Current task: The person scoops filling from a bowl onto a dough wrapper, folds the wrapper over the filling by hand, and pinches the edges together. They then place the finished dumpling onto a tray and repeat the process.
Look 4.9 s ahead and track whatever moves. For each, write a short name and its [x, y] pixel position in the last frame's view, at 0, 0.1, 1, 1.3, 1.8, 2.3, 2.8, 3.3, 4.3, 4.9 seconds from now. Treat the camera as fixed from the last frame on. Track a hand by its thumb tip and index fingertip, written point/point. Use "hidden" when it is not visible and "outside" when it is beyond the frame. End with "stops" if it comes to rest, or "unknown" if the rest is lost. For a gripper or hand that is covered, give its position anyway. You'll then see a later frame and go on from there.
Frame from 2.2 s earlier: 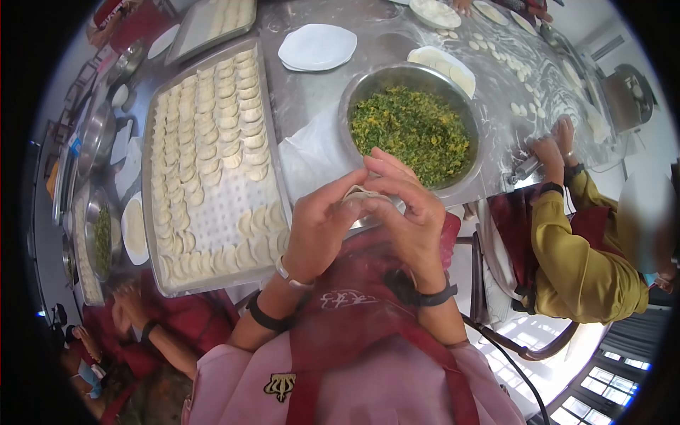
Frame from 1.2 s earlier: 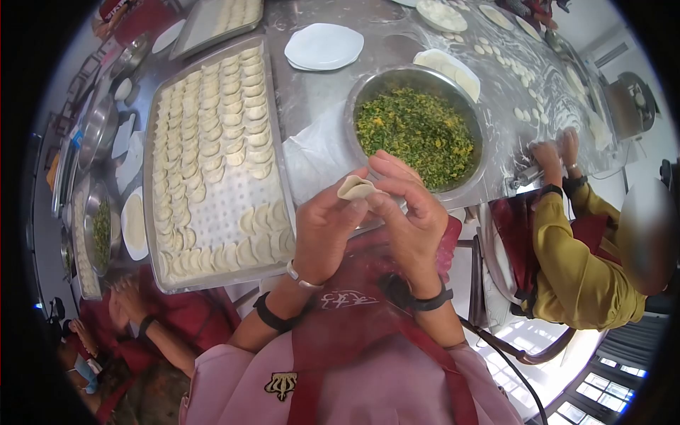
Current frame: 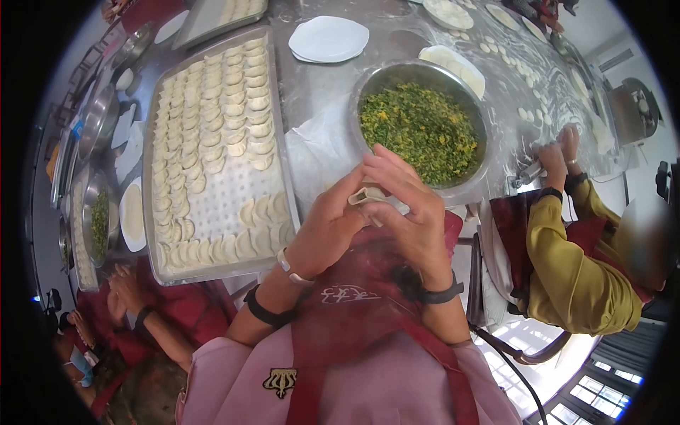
folded dumpling: [368, 197] [371, 202] [360, 225] [362, 207] [351, 210] [352, 201] [354, 202] [353, 207] [339, 221] [336, 231]
left hand: [369, 206]/[376, 163] [369, 209]/[372, 164] [358, 222]/[358, 173] [361, 219]/[363, 185] [359, 214]/[355, 174] [337, 204]/[354, 171] [341, 210]/[355, 166] [328, 203]/[360, 174] [313, 205]/[354, 194] [304, 208]/[346, 201]
right hand: [367, 205]/[365, 187] [367, 208]/[364, 190] [348, 224]/[347, 210] [346, 216]/[345, 198] [348, 214]/[346, 180] [344, 203]/[348, 161] [361, 196]/[366, 184] [354, 202]/[356, 188] [346, 223]/[345, 213] [333, 226]/[330, 217]

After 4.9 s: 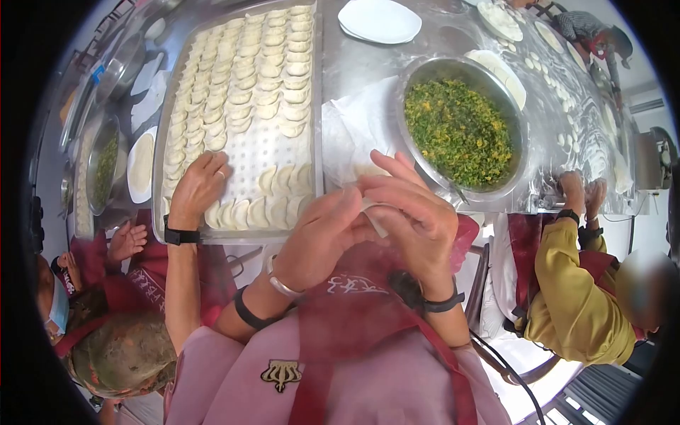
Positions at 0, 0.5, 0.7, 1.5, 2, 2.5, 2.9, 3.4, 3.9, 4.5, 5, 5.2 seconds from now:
folded dumpling: [373, 216] [375, 231] [374, 233] [352, 213] [344, 204] [294, 197] [234, 177] [247, 179] [251, 181] stops
round dough wrapper: hidden hidden hidden hidden hidden [370, 184] [370, 184] [370, 184] [370, 184] [370, 184] [387, 195] [387, 209]
creased dough wrapper: hidden hidden hidden hidden hidden hidden [395, 174] [395, 174] [395, 174] [394, 174] [406, 197] [405, 202]
left hand: [344, 184]/[387, 186] [353, 183]/[393, 199] [352, 186]/[390, 200] [327, 183]/[369, 177] [340, 188]/[355, 184] [292, 204]/[305, 181] [234, 181]/[234, 166] [248, 178]/[242, 169] [249, 182]/[249, 172] [311, 207]/[316, 187] [383, 203]/[378, 190] [383, 199]/[393, 192]
right hand: [371, 209]/[370, 199] [369, 219]/[365, 209] [369, 221]/[366, 211] [352, 211]/[346, 185] [336, 205]/[340, 175] [322, 202]/[325, 175] [354, 208]/[348, 194] [375, 212]/[370, 200] [415, 211]/[414, 199] [402, 186]/[408, 179] [420, 199]/[413, 190] [423, 203]/[411, 193]

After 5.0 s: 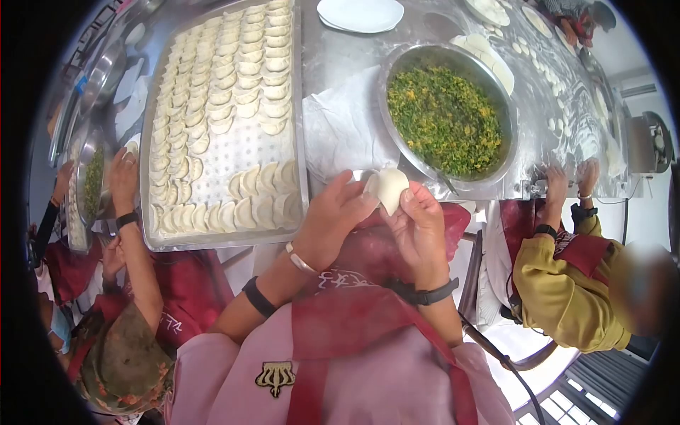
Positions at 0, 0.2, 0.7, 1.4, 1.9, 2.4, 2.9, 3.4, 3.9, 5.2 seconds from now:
round dough wrapper: [373, 188] [373, 203] [363, 216] [391, 186] [398, 179] stops
creased dough wrapper: [392, 189] [392, 195] [396, 211] [416, 222] [390, 208] [375, 204] [375, 204] [373, 204] [375, 201] [377, 214]
left hand: [368, 198]/[363, 184] [368, 194]/[378, 185] [368, 202]/[367, 200] [383, 181]/[377, 157] [382, 202]/[378, 202] [387, 210]/[402, 189] [386, 205]/[391, 191] [390, 209]/[390, 195] [383, 202]/[387, 187] [376, 213]/[380, 191]
right hand: [407, 191]/[399, 183] [409, 196]/[397, 186] [390, 220]/[391, 205] [422, 220]/[427, 198] [399, 226]/[410, 186] [398, 217]/[404, 199] [389, 216]/[394, 201] [387, 217]/[393, 208] [394, 216]/[400, 211] [392, 222]/[395, 211]

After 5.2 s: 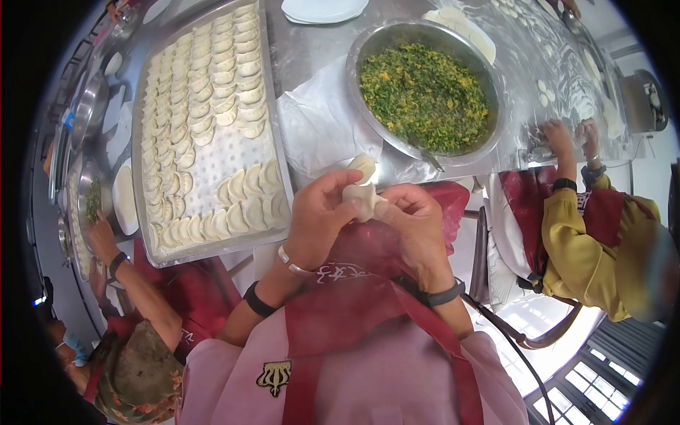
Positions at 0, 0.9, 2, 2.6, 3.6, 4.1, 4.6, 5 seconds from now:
round dough wrapper: [362, 167] [362, 167] [367, 172] [356, 185] [352, 199] [349, 200] stops
creased dough wrapper: [362, 202] [364, 210] [392, 206] [366, 154] [356, 162] stops
left hand: [357, 201]/[360, 178] [350, 191]/[344, 174] [361, 187]/[358, 176] [323, 169]/[329, 161] [341, 189]/[342, 181] [347, 194]/[348, 179] stops
right hand: [378, 208]/[381, 197] [386, 205]/[386, 199] [391, 200]/[392, 187] [374, 176]/[372, 158] [367, 187]/[373, 166] [365, 193]/[367, 173] [366, 194]/[366, 176] [365, 196]/[364, 186]

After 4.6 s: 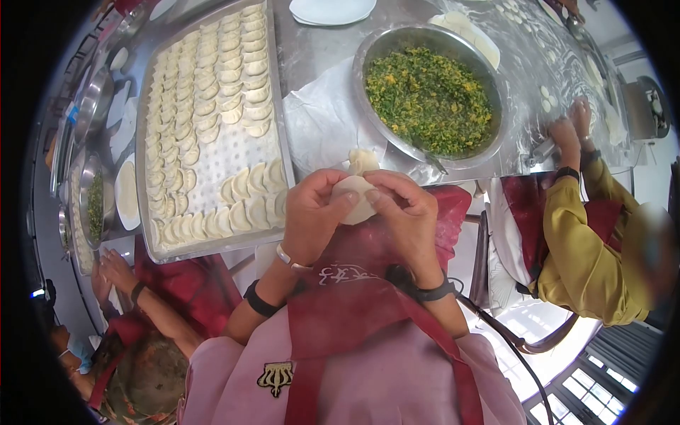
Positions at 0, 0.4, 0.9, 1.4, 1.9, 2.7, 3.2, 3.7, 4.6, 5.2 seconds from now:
round dough wrapper: [354, 199] [353, 201] [357, 203] [340, 185] [360, 189] [357, 180] [361, 184] [360, 156] [354, 107] [393, 93]
flat metal filling spatula: [437, 164] [437, 164] [437, 164] [437, 164] [437, 164] [437, 164] [432, 156] [462, 118] [432, 101] [437, 99]
left hand: [352, 195]/[352, 180] [352, 198]/[354, 184] [356, 198]/[358, 186] [344, 189]/[343, 180] [325, 173]/[325, 153] [341, 167]/[367, 157] [367, 187]/[378, 171] [359, 148]/[374, 138] [348, 99]/[361, 90] [385, 75]/[400, 75]
right hand: [370, 194]/[371, 177] [369, 196]/[369, 187] [372, 196]/[369, 180] [384, 187]/[382, 173] [377, 194]/[368, 169] [451, 187]/[449, 165] [437, 169]/[439, 151] [492, 119]/[487, 118] [464, 107]/[453, 103] [473, 117]/[462, 108]

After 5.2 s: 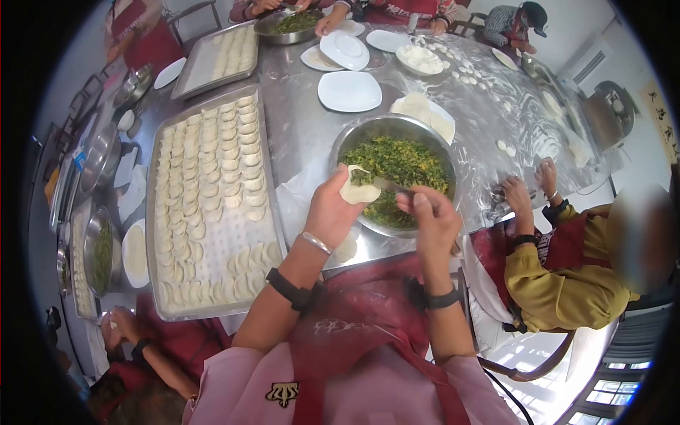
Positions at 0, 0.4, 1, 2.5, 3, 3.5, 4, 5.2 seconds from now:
round dough wrapper: [359, 185] [348, 186] [332, 189] [352, 217] [350, 221] [350, 219] [361, 226] [349, 214]
flat metal filling spatula: [391, 186] [390, 192] [400, 187] [387, 215] [383, 217] [390, 227] hidden hidden
left hand: [351, 173]/[364, 170] [332, 167]/[352, 167] [313, 172]/[330, 169] [330, 197]/[357, 197] [329, 201]/[355, 201] [331, 204]/[352, 203] [346, 217]/[367, 206] [344, 224]/[344, 199]
right hand: [419, 195]/[412, 189] [417, 207]/[413, 199] [424, 181]/[417, 182] [417, 205]/[409, 203] [417, 207]/[409, 206] [396, 232]/[396, 221] [373, 242]/[373, 230] [356, 229]/[363, 208]

